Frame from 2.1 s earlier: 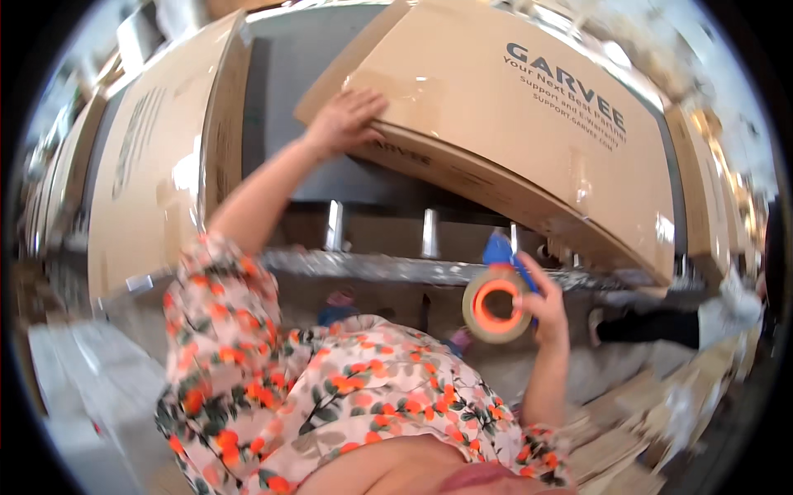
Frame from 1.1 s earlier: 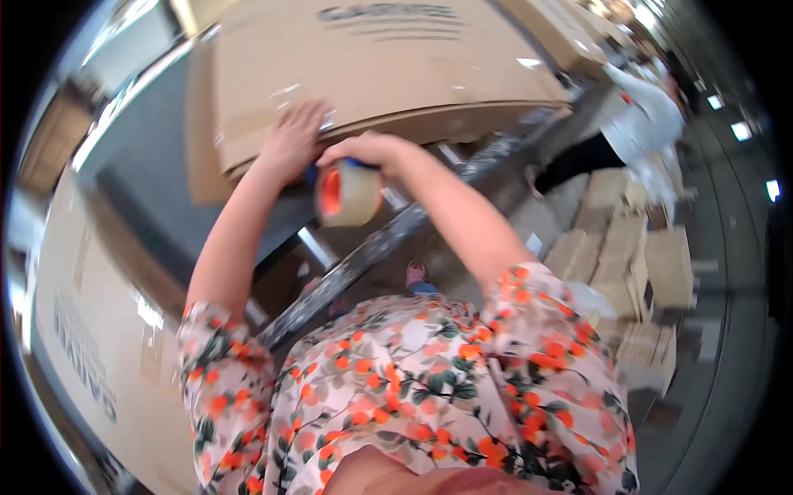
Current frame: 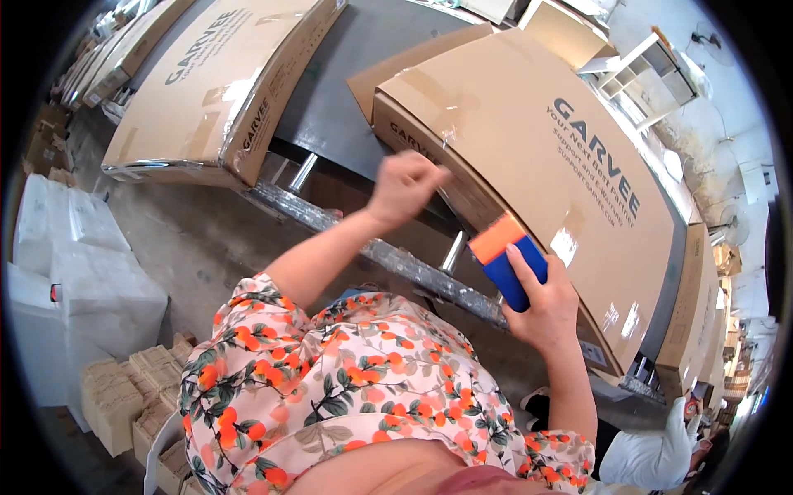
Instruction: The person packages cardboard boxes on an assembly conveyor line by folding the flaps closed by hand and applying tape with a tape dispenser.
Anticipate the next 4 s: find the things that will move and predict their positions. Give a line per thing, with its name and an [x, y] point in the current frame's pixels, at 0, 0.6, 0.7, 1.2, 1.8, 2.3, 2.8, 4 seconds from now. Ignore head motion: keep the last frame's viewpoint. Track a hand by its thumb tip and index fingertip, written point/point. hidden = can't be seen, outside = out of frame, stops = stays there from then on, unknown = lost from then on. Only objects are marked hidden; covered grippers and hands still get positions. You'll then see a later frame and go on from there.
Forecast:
large GARVEE cardboard box: [545, 173] [573, 197] [579, 201] [589, 251] [627, 308] [581, 247] [599, 253] [647, 302]
blue and orange tape dispenser: [509, 262] [508, 197] [483, 190] [605, 380] [614, 400] [618, 426] [635, 280] [365, 125]
left hand: [444, 174]/[437, 179] [380, 70]/[349, 57] [397, 82]/[382, 69] [501, 190]/[476, 160] [591, 366]/[613, 362] [604, 388]/[620, 372] [510, 204]/[491, 159] [614, 342]/[623, 324]
right hand: [513, 294]/[511, 245] [466, 217]/[470, 197] [427, 211]/[430, 187] [595, 400]/[605, 384] [614, 401]/[616, 382] [624, 427]/[627, 408] [651, 285]/[644, 276] [639, 323]/[619, 318]

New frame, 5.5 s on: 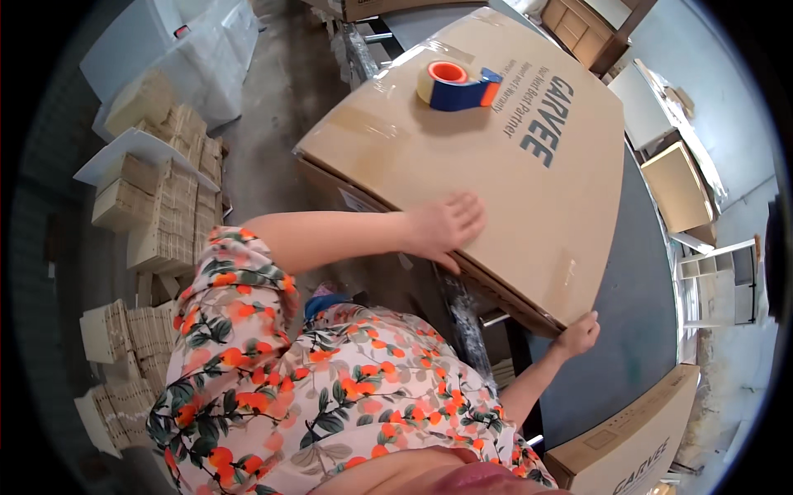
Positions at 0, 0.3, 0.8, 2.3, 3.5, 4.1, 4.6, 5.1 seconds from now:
large GARVEE cardboard box: [496, 161] [470, 144] [472, 139] [459, 132] [440, 87] [476, 88] [468, 77] [447, 59]
blue and orange tape dispenser: [456, 88] [456, 88] [493, 130] [464, 322] [416, 328] [482, 250] [367, 235] [489, 238]
left hand: [452, 265]/[480, 218] [463, 276]/[490, 236] [480, 269]/[503, 244] [491, 255]/[530, 233] [380, 185]/[414, 156] [456, 207]/[481, 184] [456, 198]/[479, 176] [443, 192]/[466, 169]
right hand: [596, 312]/[589, 316] [505, 135]/[508, 163] [499, 127]/[507, 147] [465, 303]/[488, 296] [429, 339]/[438, 319] [510, 245]/[493, 232] [352, 249]/[382, 234] [525, 232]/[504, 223]

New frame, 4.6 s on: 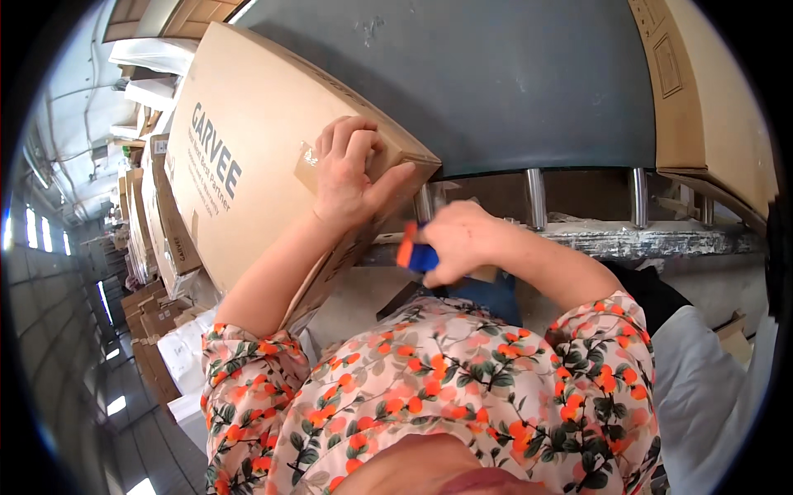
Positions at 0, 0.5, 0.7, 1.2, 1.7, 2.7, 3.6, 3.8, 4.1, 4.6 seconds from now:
large GARVEE cardboard box: [273, 161] [257, 175] [264, 171] [363, 129] [347, 108] [394, 69] [364, 19] outside outside outside
blue and orange tape dispenser: [428, 254] [450, 145] [471, 223] [551, 184] [517, 193] [524, 261] [483, 279] [502, 284] [564, 242] [658, 140]
left hand: [401, 169]/[378, 146] [394, 181]/[371, 158] [419, 154]/[397, 134] [358, 154]/[353, 130] [383, 89]/[373, 61] [445, 191]/[499, 160] [474, 198]/[512, 141] [550, 94]/[575, 50] outside outside
right hand: [435, 276]/[430, 234] [441, 108]/[432, 120] [494, 176]/[474, 170] [618, 150]/[590, 149] [573, 182]/[549, 173] [547, 268]/[536, 231] [498, 270]/[496, 243] [520, 277]/[525, 254] [573, 245]/[573, 224] [670, 154]/[655, 114]

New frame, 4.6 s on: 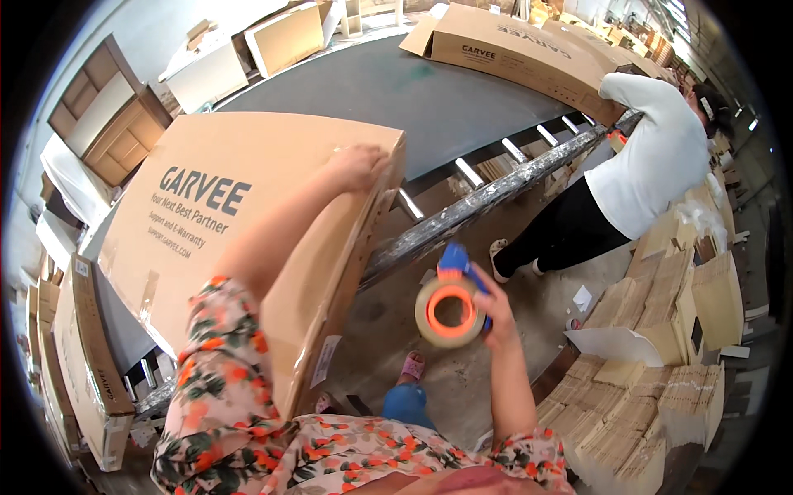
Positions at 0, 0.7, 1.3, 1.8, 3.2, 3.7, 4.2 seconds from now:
large GARVEE cardboard box: [242, 229] [211, 247] [227, 234] [208, 214] [131, 288] [140, 319] [169, 344]
blue and orange tape dispenser: [452, 302] [234, 262] [183, 192] stops
left hand: [385, 164]/[380, 161] [142, 262]/[134, 259] [112, 252]/[117, 257] [115, 376]/[123, 376] [113, 280]/[113, 282] [119, 334]/[119, 333] [217, 446]/[179, 402]
right hand: [477, 300]/[463, 268] [267, 258]/[286, 234] [306, 430]/[328, 411] [462, 191]/[458, 186] [190, 431]/[165, 397] [250, 458]/[219, 428] [359, 434]/[306, 402]

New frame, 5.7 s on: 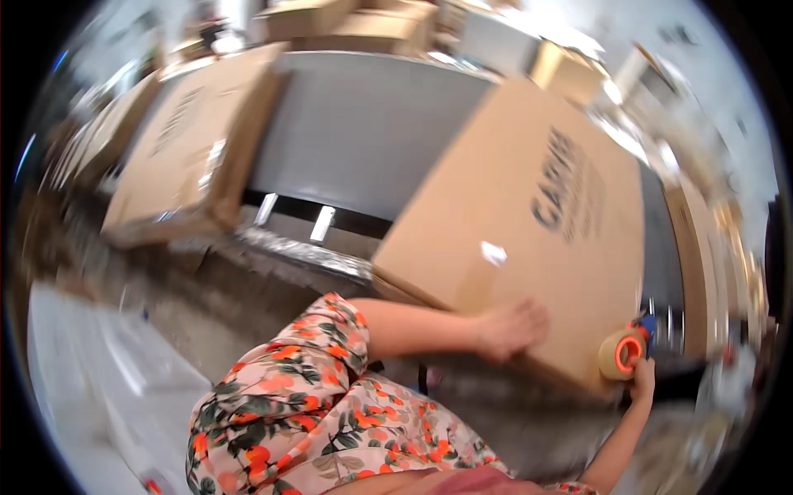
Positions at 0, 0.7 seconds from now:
large GARVEE cardboard box: [527, 229] [526, 267]
blue and orange tape dispenser: [626, 349] [581, 402]
left hand: [512, 354]/[546, 323] [531, 360]/[559, 322]
right hand: [629, 357]/[629, 345] [587, 364]/[604, 357]

